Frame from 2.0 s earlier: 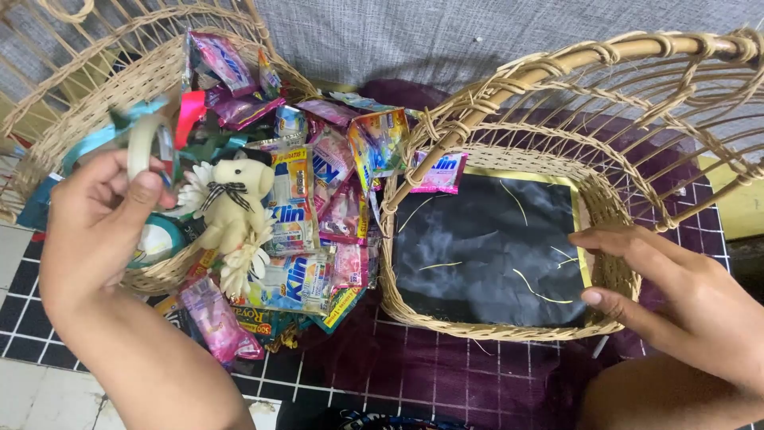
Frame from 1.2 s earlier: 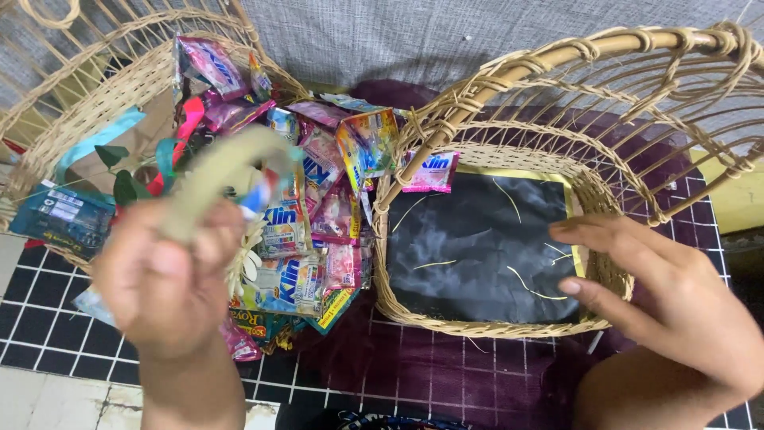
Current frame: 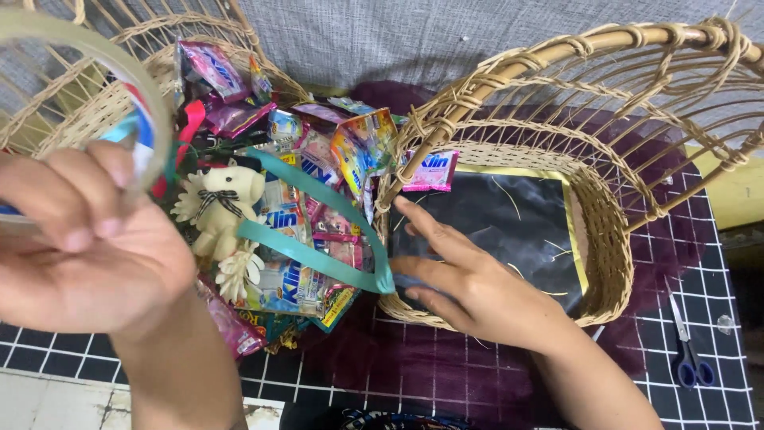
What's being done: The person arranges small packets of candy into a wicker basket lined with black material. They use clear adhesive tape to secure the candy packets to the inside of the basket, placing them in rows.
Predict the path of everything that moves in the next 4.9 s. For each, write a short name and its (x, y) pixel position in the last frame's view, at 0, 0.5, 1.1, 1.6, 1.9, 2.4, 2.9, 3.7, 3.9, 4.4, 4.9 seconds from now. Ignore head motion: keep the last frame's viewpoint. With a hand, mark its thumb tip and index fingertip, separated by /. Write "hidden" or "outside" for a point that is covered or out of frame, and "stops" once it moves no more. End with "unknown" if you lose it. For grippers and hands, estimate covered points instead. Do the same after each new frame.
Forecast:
roll of clear tape: (66, 117) (141, 181) (555, 224) (550, 232) (565, 227) (553, 245) (547, 243) (547, 242) (544, 244) (562, 220) (526, 199)
left hand: outside/(52, 244) (3, 288)/(95, 221) (501, 201)/(535, 142) (576, 278)/(557, 150) (527, 243)/(560, 208) (538, 269)/(557, 275) (540, 271)/(549, 271) (536, 283)/(548, 282) (526, 290)/(545, 295) (564, 285)/(566, 262) (549, 261)/(553, 232)
right hand: (416, 298)/(396, 269) (510, 272)/(511, 245) (607, 272)/(593, 229) (562, 300)/(557, 267) (613, 254)/(601, 228) (600, 251)/(585, 222) (597, 258)/(580, 225) (611, 260)/(576, 226) (603, 259)/(573, 229) (607, 222)/(625, 175) (561, 259)/(574, 234)

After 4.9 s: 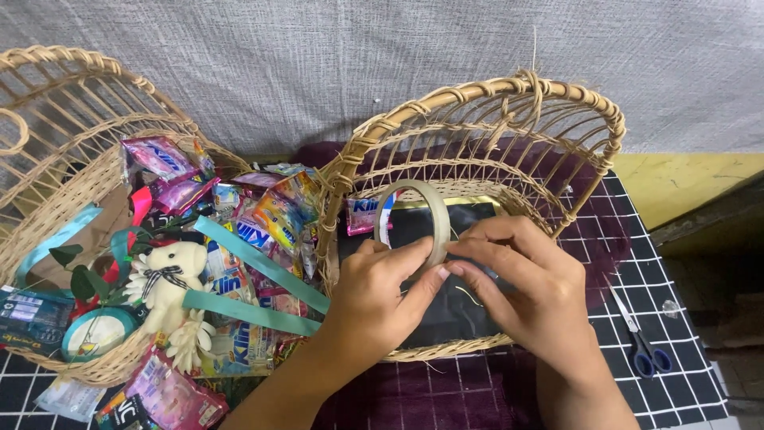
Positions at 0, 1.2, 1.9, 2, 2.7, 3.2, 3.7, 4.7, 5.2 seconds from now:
roll of clear tape: (412, 225) (412, 235) (402, 229) (402, 229) (424, 243) (420, 262) (432, 276) (435, 259) (445, 258)
blue-handled scissors: (639, 337) (639, 337) (639, 337) (639, 337) (639, 337) (639, 337) (639, 337) (706, 372) (548, 322)
left hand: (440, 272)/(438, 247) (441, 280)/(442, 261) (439, 267)/(437, 240) (439, 275)/(437, 239) (441, 261)/(430, 233) (436, 263)/(446, 250) (447, 284)/(454, 245) (449, 281)/(456, 242) (454, 288)/(466, 252)
right hand: (453, 269)/(453, 246) (462, 262)/(463, 252) (453, 246)/(458, 241) (457, 247)/(458, 241) (458, 236)/(467, 231) (499, 228)/(501, 205) (661, 351)/(665, 336) (726, 414)/(730, 386) (566, 369)/(574, 303)

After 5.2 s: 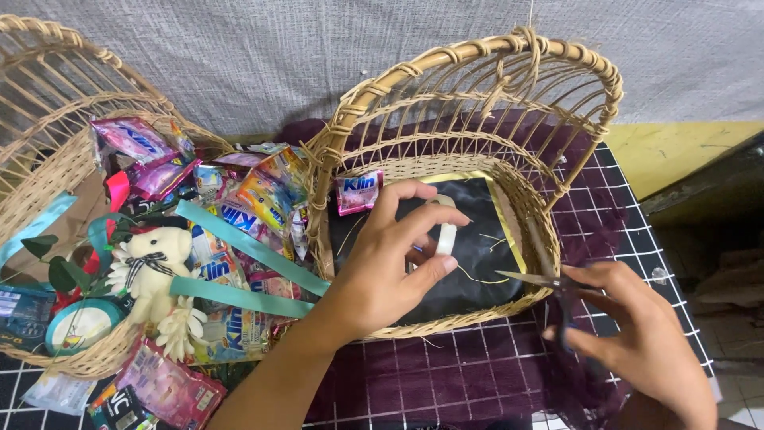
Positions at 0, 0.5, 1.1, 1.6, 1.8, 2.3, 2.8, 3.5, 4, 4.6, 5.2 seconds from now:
roll of clear tape: (439, 233) (442, 235) (438, 311) (435, 355) (435, 359) (433, 372) stops
blue-handled scissors: (559, 287) (521, 264) (614, 263) (597, 293) (593, 294) hidden hidden hidden (589, 298) stops
yellow and blue Klin packet: (273, 186) (273, 186) (273, 186) (273, 186) (273, 186) (273, 186) (273, 186) (268, 185) (364, 240) (400, 242) (404, 245)
left hand: (449, 265)/(461, 227) (451, 272)/(476, 247) (489, 381)/(544, 375) (460, 396)/(505, 387) (479, 411)/(503, 371) (452, 281)/(469, 243) (361, 232)/(375, 181) (235, 183)/(247, 151) (314, 246)/(342, 227) (417, 260)/(404, 192) (415, 276)/(407, 221)
right hand: (560, 341)/(568, 276) (547, 312)/(540, 254) (627, 307)/(647, 282) (612, 327)/(619, 320) (615, 320)/(616, 318) (488, 258)/(488, 215) (513, 250)/(513, 249) (516, 246)/(554, 202) (493, 234)/(492, 159) (443, 260)/(495, 157) (442, 256)/(498, 154)

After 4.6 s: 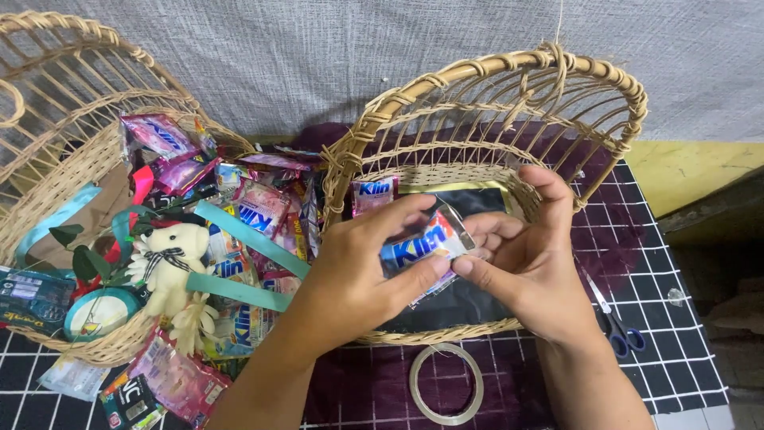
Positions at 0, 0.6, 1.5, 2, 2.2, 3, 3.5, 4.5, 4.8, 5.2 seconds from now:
yellow and blue Klin packet: (424, 251) (427, 254) (419, 238) (421, 244) (422, 247) (436, 284) (439, 221) (461, 233) (465, 214) (442, 198)
left hand: (440, 270)/(429, 201) (436, 285)/(430, 230) (434, 252)/(421, 227) (458, 257)/(448, 223) (448, 253)/(446, 226) (460, 295)/(470, 278) (410, 202)/(420, 168) (447, 229)/(446, 220) (420, 218)/(418, 174) (316, 197)/(296, 162)
right hand: (463, 271)/(522, 171) (462, 266)/(525, 168) (465, 262)/(476, 246) (460, 255)/(475, 232) (466, 248)/(472, 233) (471, 277)/(451, 238) (438, 294)/(473, 247) (485, 226)/(477, 218) (492, 209)/(483, 195) (462, 193)/(457, 183)

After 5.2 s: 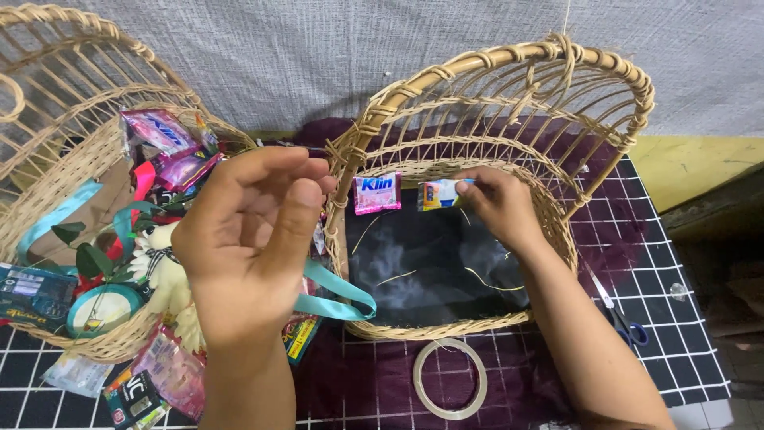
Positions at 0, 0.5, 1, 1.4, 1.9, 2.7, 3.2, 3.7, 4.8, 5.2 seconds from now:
yellow and blue Klin packet: (443, 195) (424, 188) (422, 184) (419, 181) stops
white, blue and yellow Klin packet: hidden hidden hidden hidden hidden hidden (298, 117) (267, 139) (156, 120) (313, 182)
pink Klin packet: hidden hidden hidden hidden hidden hidden (296, 202) (287, 209) (278, 225) (266, 226)
left hand: (317, 193)/(297, 158) (307, 194)/(287, 162) (311, 193)/(290, 159) (306, 191)/(285, 161) (286, 148)/(285, 116) (316, 168)/(326, 168) (262, 136)/(277, 120) (244, 155)/(223, 120) (113, 128)/(114, 125) (259, 171)/(268, 157)
right hand: (463, 189)/(458, 180) (438, 183)/(435, 178) (441, 187)/(444, 169) (441, 185)/(446, 170) (449, 180)/(455, 165) (461, 186)/(467, 170) (462, 190)/(468, 174) (363, 236)/(359, 208) (309, 264)/(295, 250) (392, 245)/(411, 194)

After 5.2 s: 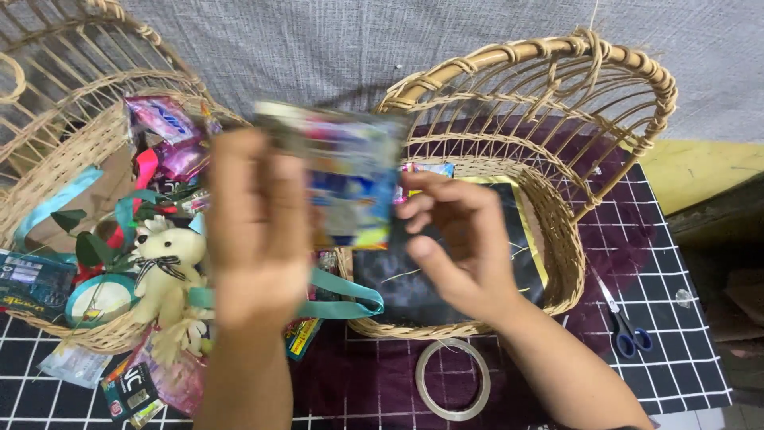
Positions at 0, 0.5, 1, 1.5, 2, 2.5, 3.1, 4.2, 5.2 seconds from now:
roll of clear tape: (452, 380) (452, 380) (452, 380) (452, 380) (452, 380) (452, 380) (452, 380) (459, 381) (461, 229)
white, blue and yellow Klin packet: (337, 177) (454, 195) (453, 187) (451, 215) (436, 215) (435, 215) (436, 211) (422, 277) (422, 287)
left hand: (284, 163)/(292, 150) (433, 231)/(397, 132) (438, 223)/(447, 168) (453, 241)/(440, 191) (447, 232)/(427, 213) (448, 223)/(425, 225) (435, 242)/(434, 187) (409, 282)/(414, 258) (463, 229)/(460, 182)
right hand: (410, 245)/(433, 193) (467, 226)/(475, 196) (461, 239)/(479, 185) (479, 228)/(481, 186) (474, 222)/(469, 193) (464, 227)/(465, 202) (464, 226)/(469, 200) (492, 413)/(480, 400) (488, 279)/(475, 245)

